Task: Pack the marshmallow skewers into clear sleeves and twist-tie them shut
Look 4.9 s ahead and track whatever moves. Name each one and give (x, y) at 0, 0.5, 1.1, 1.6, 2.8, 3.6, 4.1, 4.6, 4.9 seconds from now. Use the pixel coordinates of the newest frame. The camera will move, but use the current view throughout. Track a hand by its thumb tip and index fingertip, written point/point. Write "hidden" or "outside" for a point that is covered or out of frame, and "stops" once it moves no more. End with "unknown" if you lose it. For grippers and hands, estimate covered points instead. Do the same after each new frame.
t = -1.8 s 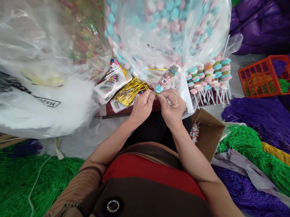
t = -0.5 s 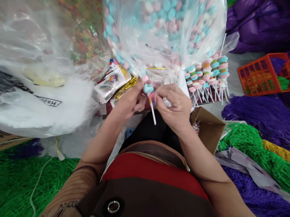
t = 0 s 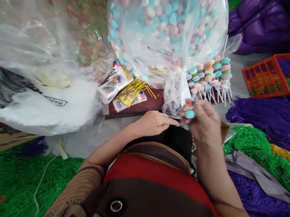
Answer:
pink and white marshmallow skewer: hidden hidden hidden hidden hidden hidden hidden (193, 87) (193, 95)
clear printed sleeve: (129, 101) (129, 101) (141, 97) (144, 95) (167, 95) (175, 88) (164, 78) (167, 85) (168, 90)
left hand: (168, 121)/(178, 124) (141, 95)/(138, 95) (143, 95)/(142, 94) (147, 92)/(146, 93) (161, 101)/(156, 100) (161, 86)/(151, 98) (156, 77)/(153, 88) (155, 86)/(153, 97) (154, 90)/(155, 99)
right hand: (192, 103)/(189, 106) (235, 124)/(237, 118) (158, 98)/(154, 98) (151, 88)/(148, 98) (167, 89)/(171, 103) (187, 83)/(179, 98) (206, 89)/(202, 89) (212, 99)/(210, 98) (218, 103)/(214, 102)

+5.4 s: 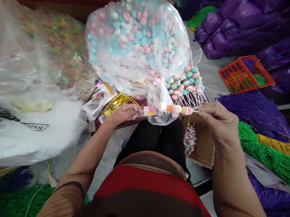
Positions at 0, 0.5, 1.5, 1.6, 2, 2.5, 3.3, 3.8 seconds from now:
pink and white marshmallow skewer: (175, 109) (174, 113) (168, 107) (163, 108) (161, 111) (157, 118) (174, 163) (167, 178)
clear printed sleeve: (146, 112) (149, 113) (142, 95) (148, 102) (143, 94) (140, 102) (173, 163) (147, 177)
left hand: (138, 107)/(137, 117) (140, 109)/(140, 117) (142, 107)/(151, 103) (147, 95)/(151, 100) (161, 105)/(156, 107) (150, 97)/(156, 98) unknown
right hand: (195, 112)/(196, 113) (195, 113)/(195, 113) (184, 116)/(182, 115) (181, 118)/(180, 116) (175, 122)/(171, 123) (172, 127)/(170, 125) (183, 165)/(170, 160) (182, 185)/(168, 181)

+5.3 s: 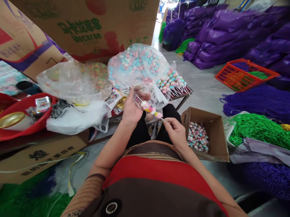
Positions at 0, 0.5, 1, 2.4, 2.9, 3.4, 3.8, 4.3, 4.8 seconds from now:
pink and white marshmallow skewer: (151, 110) (152, 109) (153, 108) (156, 108) (154, 109) (153, 104) (153, 108) (148, 109) (154, 108)
clear printed sleeve: (140, 101) (144, 98) (144, 97) (145, 100) (143, 98) (144, 92) (145, 98) (137, 96) (146, 92)
left hand: (130, 85)/(139, 88) (137, 86)/(146, 89) (141, 91)/(151, 93) (148, 93)/(154, 94) (150, 96)/(153, 95) (142, 90)/(145, 86) (139, 90)/(144, 92) (142, 92)/(147, 95) (158, 102)/(160, 100)
right hand: (163, 121)/(162, 121) (164, 119)/(161, 128) (162, 119)/(161, 121) (166, 116)/(165, 117) (164, 114)/(162, 120) (164, 114)/(163, 119) (164, 117)/(163, 120) (157, 117)/(156, 124) (158, 121)/(155, 122)

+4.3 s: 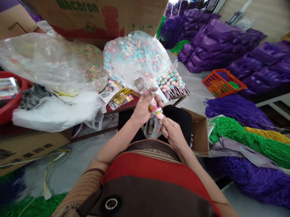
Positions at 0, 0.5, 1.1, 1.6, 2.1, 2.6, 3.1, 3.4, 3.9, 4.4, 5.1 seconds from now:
pink and white marshmallow skewer: (155, 108) (161, 107) (157, 105) (146, 106) (155, 101) (153, 98) (149, 98) (138, 92) (132, 93) (139, 85) (146, 85)
clear printed sleeve: (146, 93) (156, 89) (155, 91) (140, 98) (148, 95) (147, 90) (146, 90) (136, 85) (128, 86) (138, 82) (146, 82)
left hand: (155, 88)/(157, 92) (171, 102)/(168, 100) (168, 97)/(161, 104) (135, 82)/(140, 87) (142, 82)/(145, 87) (142, 82)/(148, 86) (149, 82)/(148, 86) (146, 81)/(143, 86) (127, 77)/(134, 85) (141, 89)/(147, 94) (143, 94)/(144, 96)
right hand: (163, 117)/(160, 124) (163, 122)/(158, 121) (162, 121)/(157, 124) (156, 116)/(152, 120) (164, 107)/(160, 113) (159, 104)/(159, 112) (155, 107)/(153, 109) (148, 107)/(145, 108) (145, 103)/(142, 108) (146, 99)/(145, 106) (148, 98)/(147, 105)

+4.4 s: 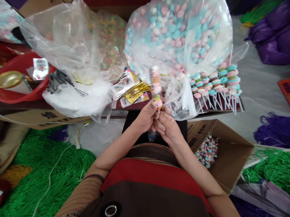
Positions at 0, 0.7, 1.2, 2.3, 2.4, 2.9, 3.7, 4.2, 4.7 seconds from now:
pink and white marshmallow skewer: (156, 89) (168, 90) (165, 88) (163, 90) (163, 90) (157, 91) (157, 93) (157, 88) (151, 92)
clear printed sleeve: (156, 84) (169, 84) (165, 85) (163, 86) (163, 86) (155, 88) (155, 89) (156, 86) (150, 89)
left hand: (155, 99)/(164, 103) (158, 104)/(160, 102) (161, 107)/(159, 105) (159, 105)/(157, 104) (157, 105)/(157, 104) (154, 111)/(157, 112) (158, 108)/(156, 113) (150, 100)/(153, 99) (163, 100)/(170, 106)
right hand: (159, 112)/(156, 119) (163, 110)/(160, 117) (163, 112)/(158, 109) (159, 116)/(157, 106) (159, 116)/(157, 106) (161, 113)/(158, 105) (162, 115)/(157, 110) (165, 114)/(159, 111) (158, 118)/(152, 118)

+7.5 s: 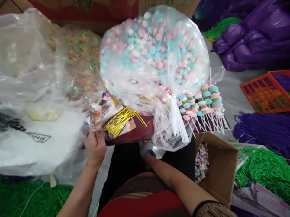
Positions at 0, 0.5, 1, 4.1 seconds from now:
pink and white marshmallow skewer: (96, 118) (91, 137) (96, 115) (141, 113)
clear printed sleeve: (96, 115) (91, 135) (96, 112) (141, 111)
left hand: (100, 129)/(101, 132) (101, 142)/(100, 150) (100, 127)/(100, 135) unknown

